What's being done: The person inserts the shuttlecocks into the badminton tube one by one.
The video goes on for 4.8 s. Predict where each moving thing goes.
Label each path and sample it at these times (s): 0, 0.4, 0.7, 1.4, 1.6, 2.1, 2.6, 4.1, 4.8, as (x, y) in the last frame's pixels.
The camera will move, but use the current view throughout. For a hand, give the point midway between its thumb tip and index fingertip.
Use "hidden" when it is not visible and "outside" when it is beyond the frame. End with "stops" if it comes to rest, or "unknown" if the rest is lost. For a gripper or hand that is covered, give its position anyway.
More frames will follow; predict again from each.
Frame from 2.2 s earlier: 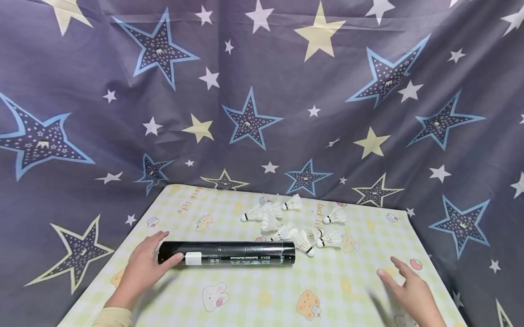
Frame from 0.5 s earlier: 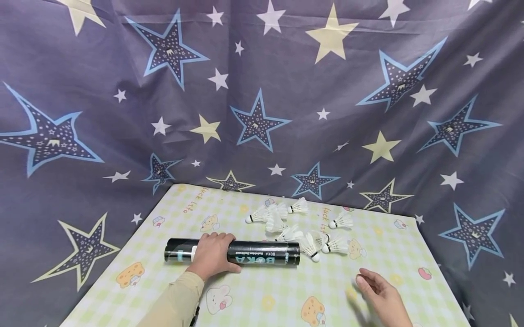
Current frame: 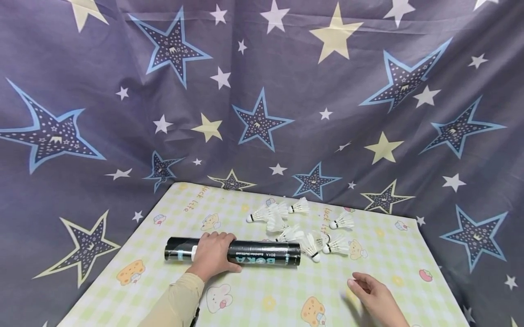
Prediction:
white feather shuttlecock: (337, 246) (337, 246) (337, 246) (337, 246) (337, 246) (337, 246) (337, 246) (341, 251) (349, 255)
right hand: (342, 274) (340, 274) (340, 274) (341, 267) (343, 262) (348, 254) (348, 247) (341, 256) (347, 254)

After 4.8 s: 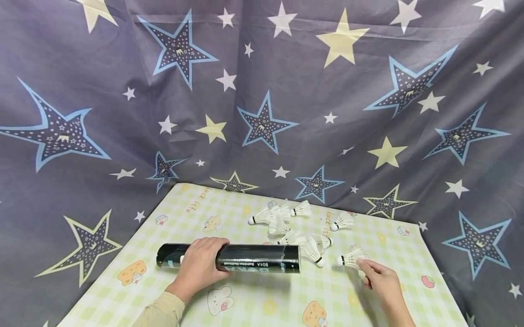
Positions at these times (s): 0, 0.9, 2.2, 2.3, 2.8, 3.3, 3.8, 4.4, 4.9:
white feather shuttlecock: (351, 259) (348, 262) (313, 261) (313, 261) (312, 261) (311, 262) hidden hidden hidden
left hand: (225, 255) (224, 259) (230, 262) (230, 261) (231, 262) stops
right hand: (350, 258) (347, 264) (309, 264) (308, 264) (305, 265) (302, 267) (298, 269) (288, 275) (285, 280)

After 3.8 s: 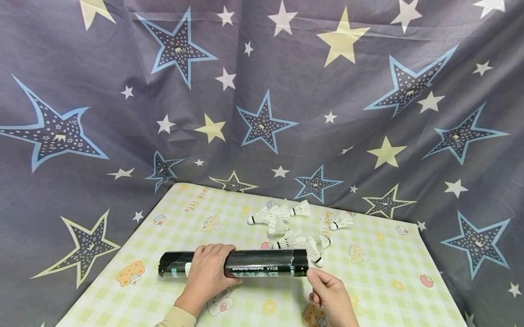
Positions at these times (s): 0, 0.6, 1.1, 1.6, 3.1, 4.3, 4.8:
right hand: (298, 269) (288, 275) (285, 280) (295, 271) (319, 254) (317, 242) (323, 244)

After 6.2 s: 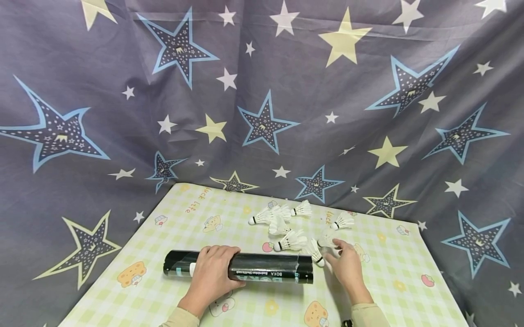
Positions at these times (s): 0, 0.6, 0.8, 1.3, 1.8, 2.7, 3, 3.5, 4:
white feather shuttlecock: (327, 244) (329, 247) (333, 244) (324, 253) (320, 252) (317, 250) (318, 251) hidden hidden
right hand: (323, 245) (328, 244) (334, 245) (325, 256) (315, 258) (309, 263) (307, 265) (297, 272) (294, 279)

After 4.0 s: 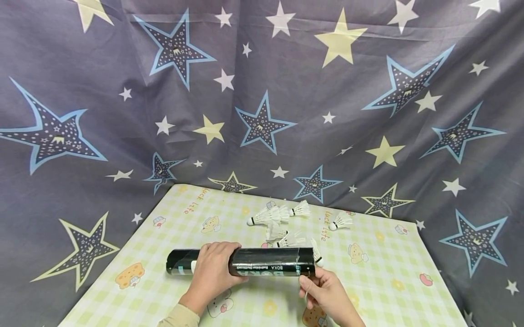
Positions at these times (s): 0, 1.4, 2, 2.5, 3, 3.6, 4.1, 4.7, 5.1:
white feather shuttlecock: (316, 253) (316, 253) (321, 256) (334, 266) (327, 254) (314, 256) hidden hidden hidden
right hand: (292, 279) (306, 244) (315, 248) (332, 264) (326, 258) (305, 266) (295, 271) (294, 279) (295, 280)

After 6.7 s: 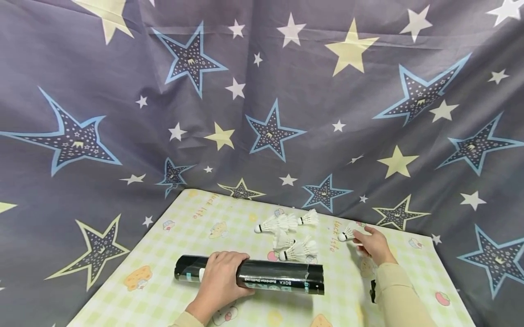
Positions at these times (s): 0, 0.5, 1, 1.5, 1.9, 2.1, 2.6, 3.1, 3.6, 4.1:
white feather shuttlecock: (350, 233) (349, 235) (345, 245) (346, 265) (341, 272) (336, 277) (332, 277) (326, 280) hidden hidden
right hand: (353, 227) (344, 237) (344, 244) (347, 266) (341, 275) (338, 277) (330, 278) (317, 283) (307, 288) (303, 291)

